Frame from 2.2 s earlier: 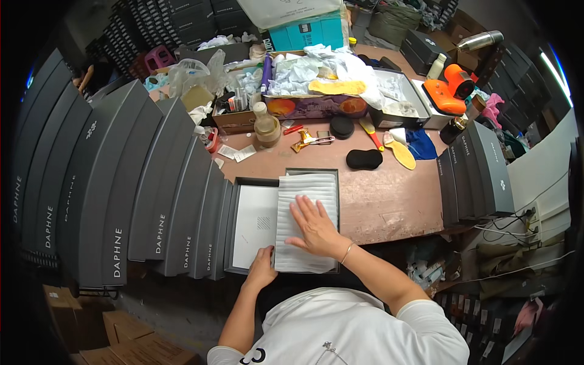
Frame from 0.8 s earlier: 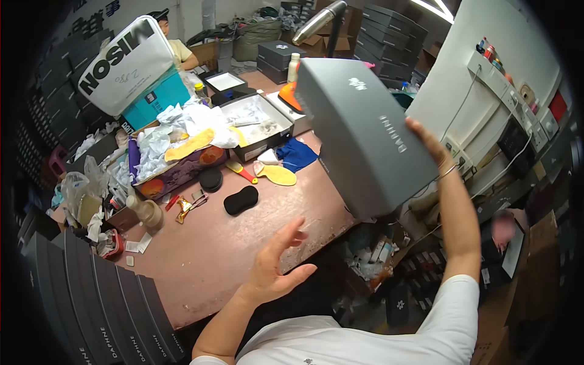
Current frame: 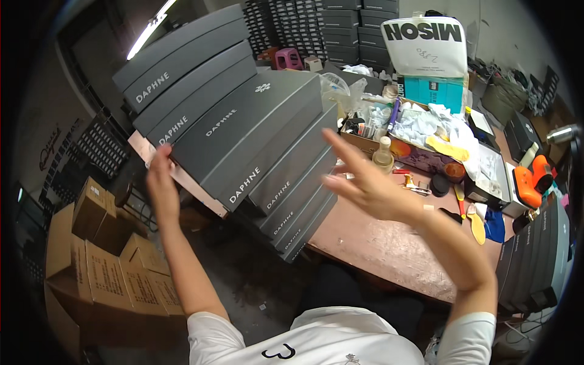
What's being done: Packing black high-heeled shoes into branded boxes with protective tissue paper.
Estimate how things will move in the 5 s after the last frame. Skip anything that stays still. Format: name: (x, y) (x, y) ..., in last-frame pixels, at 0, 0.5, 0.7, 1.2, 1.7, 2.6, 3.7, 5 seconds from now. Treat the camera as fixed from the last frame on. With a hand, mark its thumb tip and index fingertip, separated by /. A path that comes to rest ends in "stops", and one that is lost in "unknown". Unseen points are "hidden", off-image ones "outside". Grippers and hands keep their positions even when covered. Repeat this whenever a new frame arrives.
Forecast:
dark gray DAPHNE box lid: (235, 119) (383, 218) (394, 257) (406, 250) (340, 226) stops
dark gray shoebox base: (274, 146) (332, 195) (350, 211) (385, 243) (406, 245) (425, 233) stops
ribbed white foam sheet: hidden hidden hidden hidden (435, 222) (403, 221) (407, 219) (430, 236)
translucent white shoe bag: hidden hidden hidden hidden hidden (415, 233) (454, 248) (454, 248)
left hand: (154, 159)/(158, 148) (360, 280)/(352, 246) (375, 256)/(376, 257) (378, 243)/(379, 249) (325, 221)/(320, 209) (381, 274)/(382, 250) (388, 264)/(397, 249) (388, 252)/(383, 237)
right hand: (336, 180)/(335, 134) (427, 255)/(416, 229) (412, 272)/(410, 273) (433, 252)/(422, 255) (393, 267)/(410, 243) (393, 271)/(397, 265) (406, 258)/(411, 248) (434, 259)/(445, 244)

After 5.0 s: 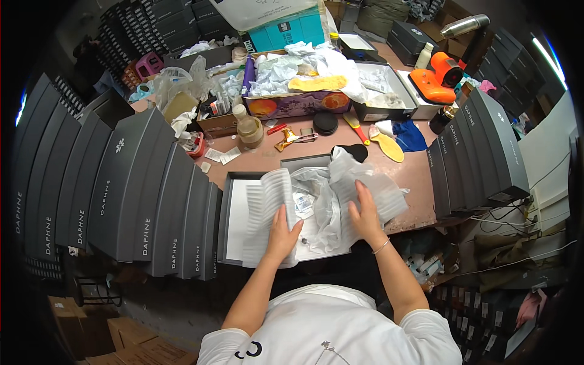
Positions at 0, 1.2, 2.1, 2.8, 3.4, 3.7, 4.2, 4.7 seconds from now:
ribbed white foam sheet: (306, 214) (301, 198) stops
translucent white shoe bag: (321, 205) (297, 184) (269, 219) (257, 209) (254, 152) (258, 152) (237, 177) (237, 177)
black high-heeled shoe: hidden hidden hidden hidden (289, 173) (288, 189) (286, 217) (279, 244)
crumpled white tissue wad: hidden hidden hidden hidden hidden hidden (309, 217) (264, 234)
left hand: (298, 220)/(286, 207) (263, 228)/(260, 216) (260, 212)/(273, 206) (243, 214)/(257, 201) (184, 109)/(200, 106) (167, 110)/(172, 99) (235, 189)/(250, 187) (251, 238)/(271, 226)
right hand: (352, 204)/(357, 183) (305, 170)/(300, 147) (321, 258)/(314, 253) (292, 252)/(288, 222) (329, 210)/(325, 189) (339, 201)/(323, 184) (343, 220)/(322, 210) (280, 246)/(275, 225)

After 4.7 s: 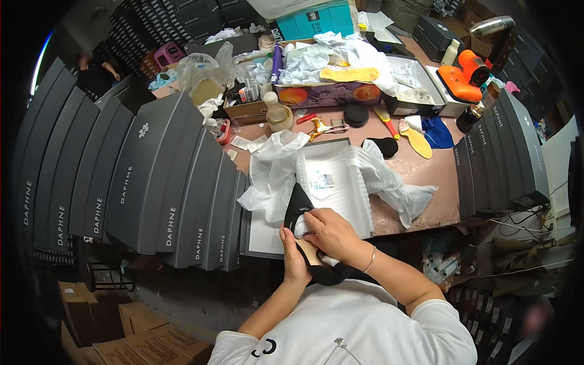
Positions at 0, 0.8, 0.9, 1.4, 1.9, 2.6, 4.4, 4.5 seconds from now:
black high-heeled shoe: (308, 235) (291, 218) (305, 226) (310, 230) (289, 220) (291, 233) (309, 264) (311, 262)
crumpled white tissue wad: (302, 225) (331, 177) (322, 165) stops
white toe insert: hidden (287, 203) (291, 205) (307, 212) (324, 189) (326, 175) stops
left hand: (281, 228)/(300, 216) (261, 206)/(292, 208) (273, 210)/(302, 207) (283, 219)/(311, 218) (257, 214)/(289, 205) (263, 199)/(269, 195) (281, 225)/(296, 215) (280, 227)/(300, 216)
right hand: (310, 237)/(306, 216) (329, 195)/(334, 177) (306, 221)/(306, 212) (312, 226)/(311, 219) (316, 209)/(320, 202) (269, 239)/(274, 235) (315, 244)/(314, 226) (320, 230)/(319, 209)

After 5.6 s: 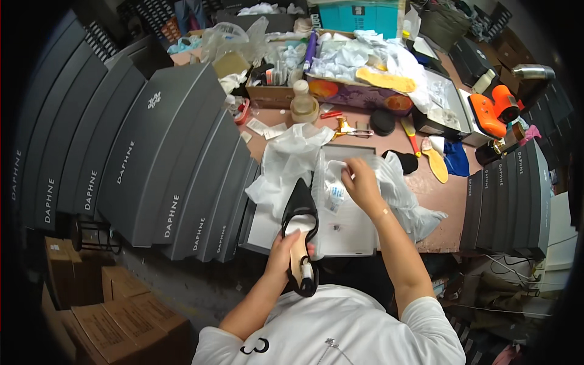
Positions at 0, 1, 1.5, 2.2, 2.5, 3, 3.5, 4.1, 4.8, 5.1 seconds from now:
black high-heeled shoe: (300, 239) (294, 228) (315, 249) (310, 231) (291, 229) (295, 233) (294, 231) (290, 234) (305, 227) (312, 218)
crumpled white tissue wad: (346, 172) (292, 212) (315, 232) (308, 238) hidden hidden hidden hidden hidden hidden
left hand: (298, 230)/(303, 229) (279, 218)/(297, 220) (302, 235)/(314, 238) (299, 225)/(317, 223) (298, 206)/(320, 198) (307, 219)/(327, 204) (293, 226)/(318, 206) (294, 225)/(316, 204) (310, 256)/(314, 229) (309, 246)/(314, 219)
right hand: (341, 178)/(344, 169) (324, 209)/(329, 203) (310, 240)/(324, 193) (334, 270)/(332, 250) (315, 289)/(311, 267) (305, 286)/(304, 272) (297, 285)/(307, 286) (294, 286)/(304, 285) (330, 264)/(325, 268) (335, 256)/(333, 262)

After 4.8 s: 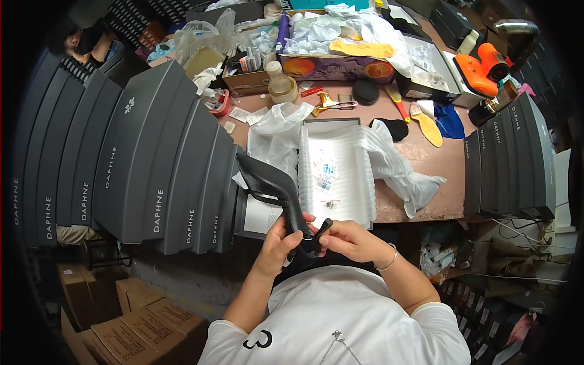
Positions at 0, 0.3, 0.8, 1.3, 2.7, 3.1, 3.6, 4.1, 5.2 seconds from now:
translucent white shoe bag: (402, 172) (402, 172) (402, 172) (402, 172) (335, 159) (294, 204) (293, 189) (324, 157) (338, 158)
black high-heeled shoe: (285, 203) (297, 180) (294, 187) (274, 220) (256, 193) stops
black high-heeled shoe: hidden hidden hidden hidden (335, 164) (308, 163) (321, 188) (373, 164) (303, 209)
left hand: (300, 234)/(304, 206) (298, 224)/(303, 196) (305, 228)/(303, 209) (272, 219)/(293, 202) (311, 207)/(313, 189) (250, 193)/(281, 186) (208, 165)/(222, 155) (184, 145)/(217, 116) (273, 192)/(306, 187)
right hand: (322, 240)/(319, 245) (327, 232)/(326, 239) (312, 248)/(324, 232) (323, 262)/(331, 255) (366, 197)/(386, 160) (317, 251)/(313, 229) (371, 205)/(362, 193) (399, 171)/(387, 172) (304, 217)/(305, 191)

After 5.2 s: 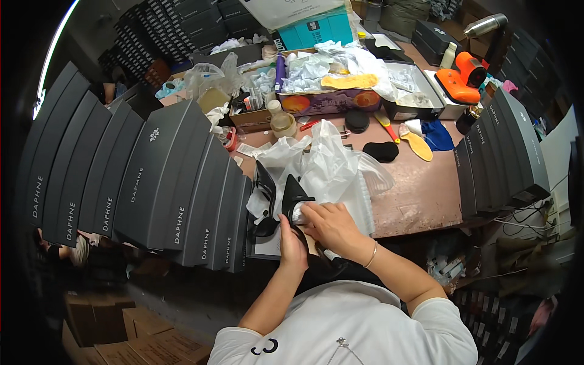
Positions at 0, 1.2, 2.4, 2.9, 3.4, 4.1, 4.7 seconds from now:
black high-heeled shoe: (306, 226) (301, 228) (309, 228) (286, 226) (291, 229) (306, 245) (316, 257)
crumpled white tissue wad: (299, 214) (331, 192) stops
white toe insert: hidden hidden (304, 216) (317, 207) (333, 199) stops
left hand: (278, 213)/(308, 208) (272, 219)/(296, 210) (282, 215)/(305, 214) (263, 214)/(290, 212) (264, 221)/(283, 211) (277, 198)/(284, 193) (287, 210)/(292, 204)
right hand: (307, 232)/(306, 209) (298, 227)/(302, 219) (317, 236)/(312, 223) (331, 220)/(328, 207) (270, 227)/(281, 224) (302, 244)/(299, 229) (304, 244)/(302, 232)

